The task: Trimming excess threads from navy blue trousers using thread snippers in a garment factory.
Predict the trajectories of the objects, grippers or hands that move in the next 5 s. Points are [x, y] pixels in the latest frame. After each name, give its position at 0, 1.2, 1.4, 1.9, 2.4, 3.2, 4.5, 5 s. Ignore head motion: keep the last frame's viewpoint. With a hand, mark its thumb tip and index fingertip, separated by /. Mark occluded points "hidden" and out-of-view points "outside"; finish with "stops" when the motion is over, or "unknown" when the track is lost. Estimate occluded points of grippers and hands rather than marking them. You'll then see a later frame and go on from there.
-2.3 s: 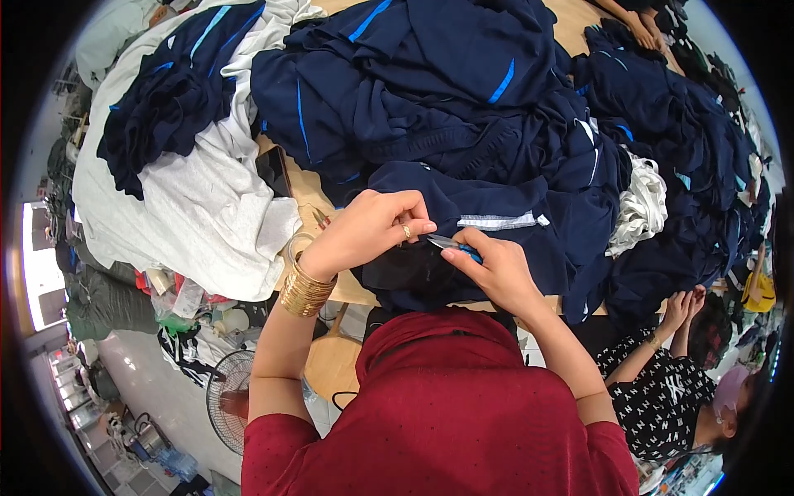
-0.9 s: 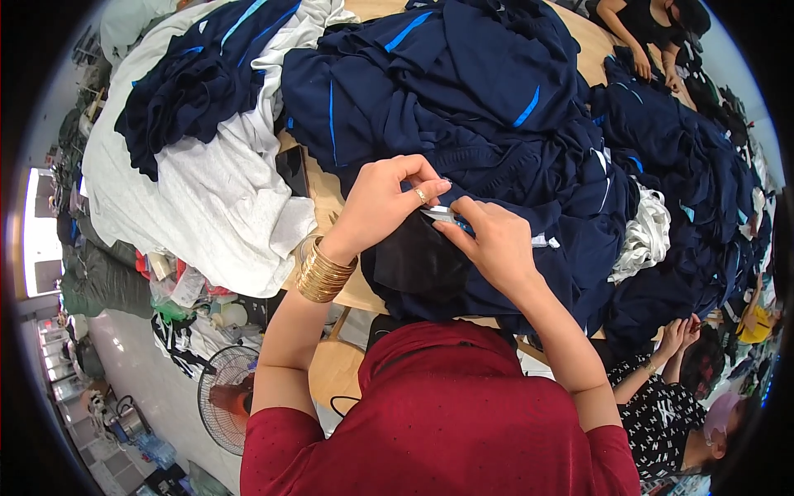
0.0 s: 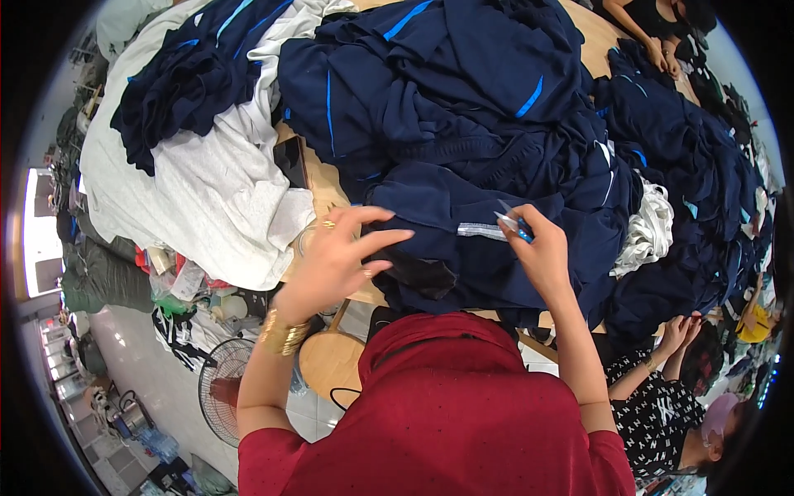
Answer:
blue thread snippers: [517, 227] [602, 244] [572, 246] [590, 267] [610, 265] [584, 267] [620, 243] [595, 267]
navy trousers with white trim: [465, 236] [473, 240] [474, 240] [498, 259] [514, 258] [511, 241] [513, 242] [479, 229]
left hand: [389, 262]/[403, 236] [250, 217]/[244, 211] [384, 177]/[388, 164] [576, 224]/[573, 227] [558, 253]/[543, 259] [523, 236]/[528, 236] [529, 237]/[532, 239] [409, 176]/[429, 170]
right hand: [505, 227]/[512, 219] [587, 232]/[587, 233] [555, 246]/[561, 247] [558, 260]/[564, 250] [565, 253]/[573, 240] [543, 265]/[560, 251] [584, 245]/[585, 214] [566, 257]/[568, 244]

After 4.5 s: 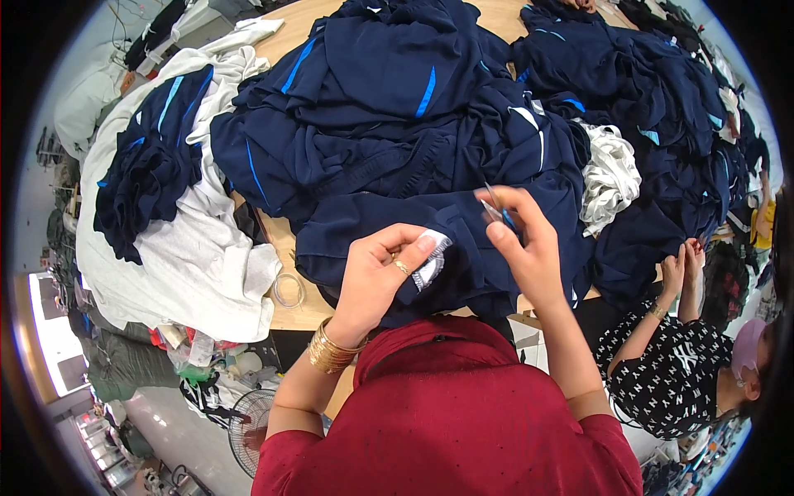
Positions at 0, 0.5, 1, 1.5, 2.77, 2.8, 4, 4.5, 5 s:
blue thread snippers: [501, 213] [512, 243] [545, 183] [529, 181] stops
navy trousers with white trim: [434, 242] [405, 238] [405, 250] [408, 246] [433, 228] [447, 230] [370, 252] [372, 226] [411, 263]
left hand: [424, 237]/[435, 236] [313, 216]/[324, 206] [288, 264]/[292, 253] [356, 267]/[349, 270] [418, 321]/[414, 325] [458, 347]/[457, 354] [214, 261]/[228, 245] [441, 333]/[450, 299] [412, 330]/[421, 291]
right hand: [487, 225]/[487, 192] [496, 239]/[490, 227] [538, 195]/[548, 170] [401, 269]/[400, 243] [417, 253]/[399, 238] [419, 266]/[399, 247] [536, 138]/[523, 138] [394, 208]/[372, 186] [385, 284]/[359, 249]

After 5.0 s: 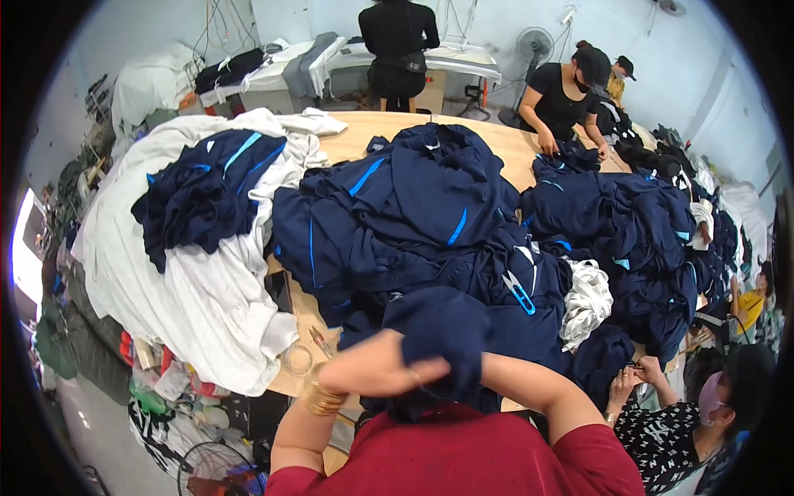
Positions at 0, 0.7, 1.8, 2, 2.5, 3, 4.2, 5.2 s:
navy trousers with white trim: [437, 341] [420, 304] [433, 241] [432, 247] [448, 275] [418, 277] [391, 255] [396, 251]
left hand: [446, 371]/[450, 351] [378, 294]/[368, 247] [300, 211]/[320, 202] [268, 212]/[286, 185] [442, 274]/[449, 212] [266, 200]/[277, 189] [337, 310]/[307, 294] [359, 300]/[368, 311]
right hand: [421, 348]/[406, 321] [443, 278]/[438, 257] [573, 168]/[554, 159] [593, 164]/[570, 161] [496, 204]/[460, 187] [566, 173]/[548, 171] [474, 314]/[478, 290] [480, 310]/[478, 296]

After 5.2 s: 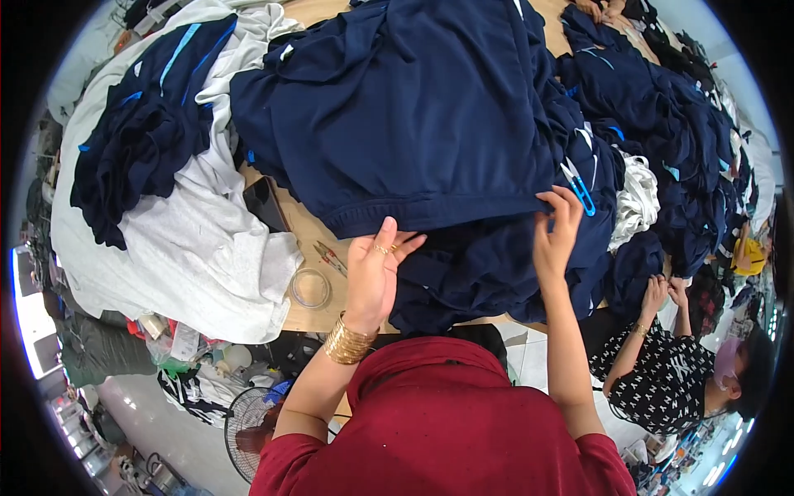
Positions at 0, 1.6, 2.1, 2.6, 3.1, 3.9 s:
navy trousers with white trim: [416, 124] [146, 18] [144, 111] stops
round wooden stool: [346, 394] [346, 394] [346, 394] [357, 386] [361, 393] [361, 385]
right hand: [542, 211]/[543, 195] [541, 220]/[539, 201] [496, 226]/[491, 208] [453, 224]/[440, 203] [461, 222]/[447, 202] [453, 221]/[441, 201]

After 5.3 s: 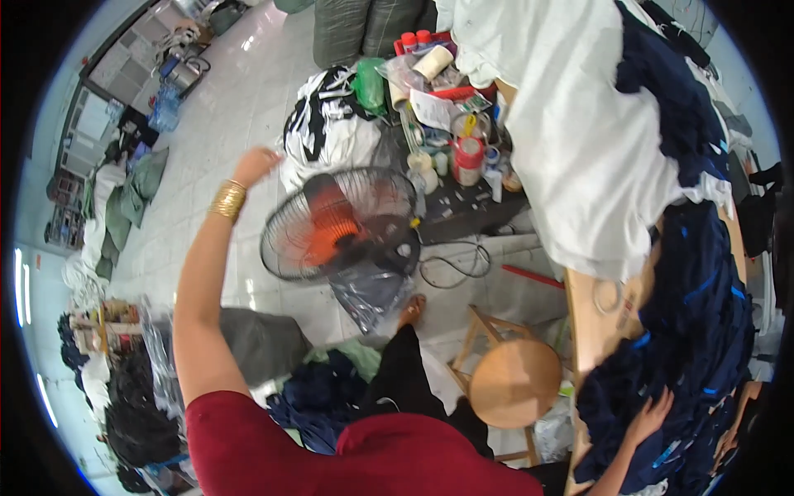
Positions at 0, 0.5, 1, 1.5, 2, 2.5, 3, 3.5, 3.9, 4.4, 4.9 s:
round wooden stool: [515, 383] [515, 383] [515, 383] [515, 383] [511, 385] [489, 375] [482, 381] [471, 345] [478, 349] [469, 359] [479, 392]
orange and black electric fan: [339, 223] [341, 216] [339, 211] [362, 224] stops
left hand: [288, 158]/[279, 165] [335, 182]/[322, 193] [334, 181]/[326, 190] [361, 103]/[362, 101] [510, 377]/[515, 360] [533, 355]/[532, 335] [518, 365]/[515, 341] [483, 331]/[462, 302] [460, 359]/[430, 347] [461, 375]/[445, 372] [522, 426]/[517, 402]
right hand: [654, 403]/[667, 393] [585, 451]/[601, 446] [557, 455]/[571, 452] [530, 469]/[548, 465] [599, 470]/[618, 468] [600, 455]/[618, 448] stops

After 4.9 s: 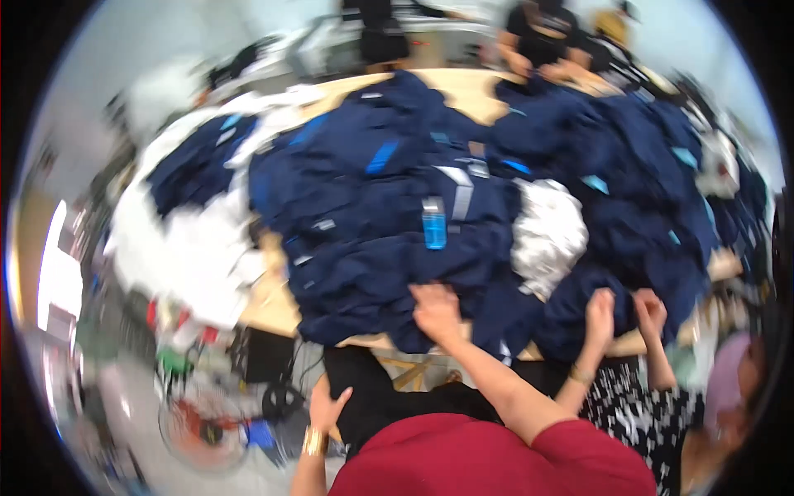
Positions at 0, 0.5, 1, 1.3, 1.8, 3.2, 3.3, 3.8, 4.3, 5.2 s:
left hand: [349, 389]/[332, 385] [366, 409]/[367, 420] [333, 293]/[326, 281] [324, 298]/[316, 285] [316, 282]/[296, 267] [304, 302]/[295, 281] [299, 301]/[289, 282] [302, 304]/[290, 291] [306, 306]/[295, 280] [300, 327]/[298, 299]
right hand: [424, 306]/[417, 288] [437, 289]/[430, 270] [433, 298]/[426, 278] [426, 309]/[420, 289] [419, 313]/[414, 289] [596, 465]/[597, 459] [617, 432]/[618, 426] [636, 341]/[639, 343] [499, 355]/[504, 347] [439, 333]/[446, 319]

